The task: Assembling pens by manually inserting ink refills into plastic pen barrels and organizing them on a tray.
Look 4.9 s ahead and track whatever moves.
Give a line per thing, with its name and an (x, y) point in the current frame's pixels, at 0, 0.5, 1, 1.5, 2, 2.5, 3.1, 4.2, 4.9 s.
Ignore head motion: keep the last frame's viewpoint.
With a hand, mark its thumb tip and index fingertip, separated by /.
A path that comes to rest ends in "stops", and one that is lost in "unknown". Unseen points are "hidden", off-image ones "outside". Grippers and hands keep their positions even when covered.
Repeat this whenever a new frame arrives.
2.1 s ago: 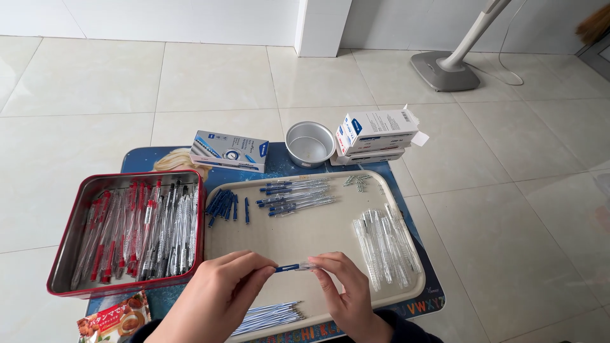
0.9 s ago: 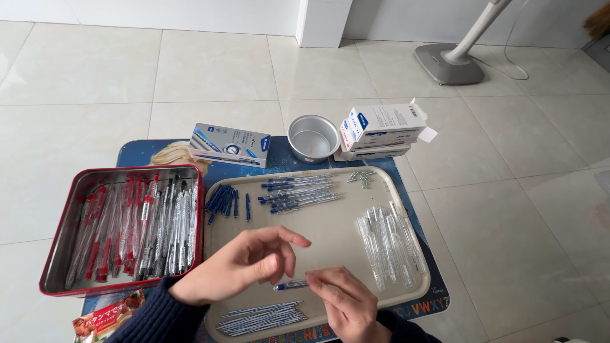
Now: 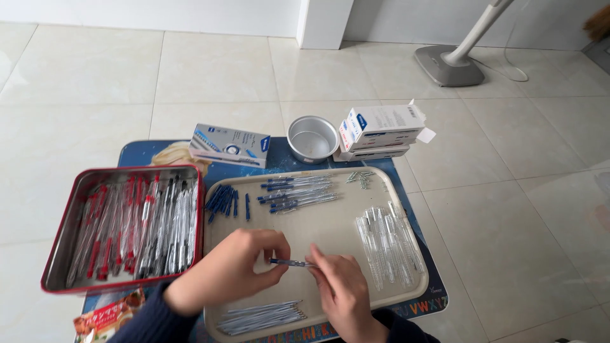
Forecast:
thin ink refill: hidden hidden hidden hidden (287, 259) (284, 264) (311, 288) (310, 295) (304, 276)
small metal spring: hidden hidden hidden hidden hidden (364, 164) (350, 267) (335, 275) hidden
left hand: (289, 269)/(287, 268) (257, 201)/(268, 196) (271, 293)/(267, 288) (255, 299)/(259, 309) (272, 275)/(269, 274) (272, 278)/(268, 278) (305, 303)/(331, 285) (300, 311)/(328, 288) (298, 288)/(314, 281)
right hand: (312, 269)/(313, 248) (312, 265)/(324, 237) (317, 265)/(322, 238) (316, 266)/(319, 243) (394, 190)/(392, 189) (387, 186)/(379, 182) (356, 266)/(355, 263) (340, 275)/(341, 273) (395, 222)/(399, 223)

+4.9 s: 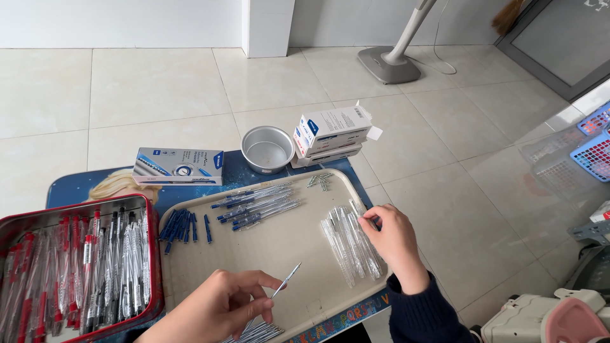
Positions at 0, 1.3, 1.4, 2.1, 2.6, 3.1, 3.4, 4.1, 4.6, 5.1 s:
thin ink refill: (276, 292) (262, 289) (233, 288) hidden hidden hidden hidden hidden hidden hidden
clear plastic pen barrel: (357, 213) (297, 273) (287, 275) (289, 259) (288, 257) (275, 264) (281, 264) (284, 270) (275, 275) (278, 274)
blue pen clicker: (208, 228) (208, 228) (208, 228) (235, 244) (257, 258) (263, 264) (261, 262) (265, 271) (264, 277) (263, 276)
left hand: (271, 305)/(287, 295) (255, 296)/(271, 288) (248, 284)/(266, 267) (192, 250)/(205, 241) (236, 261)/(252, 259) (252, 270)/(265, 257) (250, 266)/(252, 264) (263, 280)/(270, 269) (253, 279)/(276, 272) (247, 274)/(275, 259)
right hand: (360, 221)/(364, 221) (307, 273)/(301, 266) (294, 278)/(290, 268) (293, 265)/(289, 258) (290, 263)/(288, 254) (284, 269)/(278, 258) (285, 271)/(285, 257) (287, 278)/(288, 261) (288, 281)/(283, 273) (291, 278)/(284, 273)

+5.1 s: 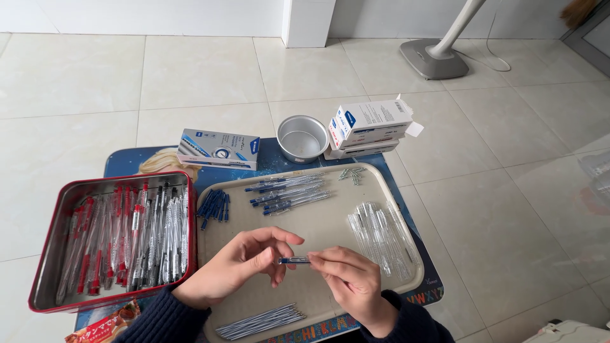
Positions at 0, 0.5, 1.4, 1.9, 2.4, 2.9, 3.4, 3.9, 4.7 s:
clear plastic pen barrel: (303, 260) (296, 203) hidden hidden hidden hidden hidden hidden hidden
thin ink refill: hidden hidden hidden (282, 292) (291, 248) (289, 256) (312, 268) (309, 304) (301, 304)
small metal spring: hidden hidden hidden hidden hidden hidden (379, 217) (350, 259) (337, 267)
left hand: (276, 255)/(302, 244) (276, 222)/(275, 223) (273, 318)/(263, 308) (275, 295)/(266, 293) (288, 254)/(278, 262) (286, 260)/(275, 267) (310, 276)/(312, 273) (324, 298)/(346, 267) (322, 293)/(336, 273)
right hand: (316, 265)/(309, 259) (316, 251)/(326, 227) (324, 247)/(328, 235) (339, 246)/(337, 237) (369, 167)/(363, 169) (369, 170)/(366, 171) (377, 220)/(370, 224) (349, 263)/(335, 271) (337, 271)/(333, 270)

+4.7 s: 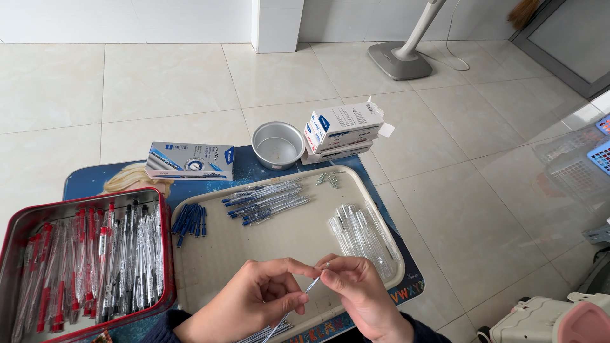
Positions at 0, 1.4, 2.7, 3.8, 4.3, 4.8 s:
thin ink refill: (288, 313) (276, 306) hidden hidden hidden hidden
clear plastic pen barrel: hidden (348, 241) (310, 253) (317, 244) (318, 247) (319, 254)
blue pen clicker: hidden hidden hidden (280, 246) (286, 252) (293, 262)
left hand: (308, 301)/(320, 278) (298, 292)/(306, 284) (198, 240)/(208, 234) (267, 246)/(274, 245) (275, 255)/(285, 243) (284, 270)/(288, 264)
right hand: (322, 276)/(318, 276) (350, 239)/(347, 245) (308, 258)/(304, 251) (315, 250)/(312, 240) (316, 252)/(312, 242) (309, 256)/(304, 252)

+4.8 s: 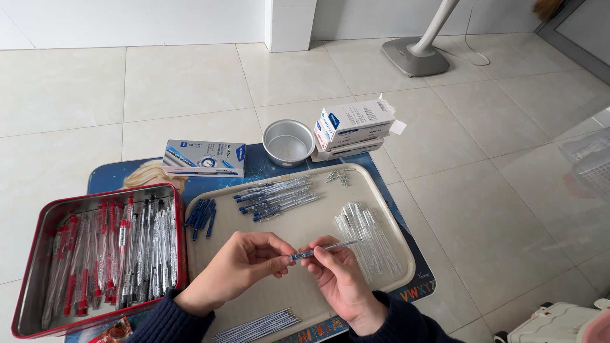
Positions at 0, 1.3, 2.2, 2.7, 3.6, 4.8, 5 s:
clear plastic pen barrel: (326, 249) (334, 253) (289, 205) (289, 205) hidden hidden hidden
thin ink refill: hidden hidden hidden hidden (250, 310) (289, 304) (282, 309)
left hand: (291, 262)/(295, 257) (296, 270)/(292, 267) (254, 220)/(255, 223) (262, 287)/(258, 288) (265, 289)/(259, 292) (305, 296)/(320, 274) (302, 296)/(321, 259)
right hand: (317, 251)/(312, 246) (310, 265)/(305, 256) (310, 255)/(293, 234) (314, 251)/(307, 234) (366, 205)/(364, 212) (337, 258)/(334, 262) (329, 260)/(323, 266)

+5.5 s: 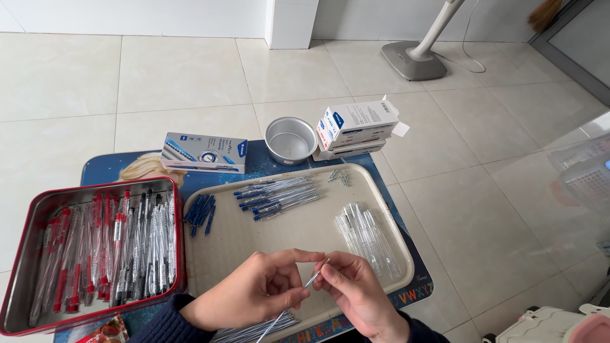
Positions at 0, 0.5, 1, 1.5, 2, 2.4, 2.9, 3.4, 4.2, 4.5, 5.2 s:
thin ink refill: (288, 308) (285, 295) (283, 286) (290, 253) (290, 258) (287, 258) (252, 283) hidden hidden hidden hidden
clear plastic pen barrel: hidden hidden (382, 230) (364, 228) (330, 248) (328, 249) (307, 263) (350, 225) (314, 249) (314, 245) (319, 242)
blue pen clicker: hidden hidden hidden hidden hidden hidden hidden hidden (227, 215) (287, 233) (284, 240)
left hand: (309, 295)/(326, 262) (304, 283)/(318, 258) (299, 275)/(309, 259) (291, 263)/(300, 251) (288, 266)/(299, 257) (285, 266)/(295, 258) (271, 249)/(284, 247) (216, 227)/(211, 234) (207, 229)/(213, 238) (267, 245)/(271, 242) (267, 250)/(270, 248)
right hand: (323, 269)/(317, 272) (362, 244)/(355, 241) (384, 236)/(384, 229) (368, 237)/(365, 225) (336, 251)/(331, 240) (332, 250)/(328, 242) (306, 265)/(302, 256) (323, 255)/(324, 252) (312, 254)/(313, 246) (313, 253)/(315, 241) (317, 250)/(319, 239)

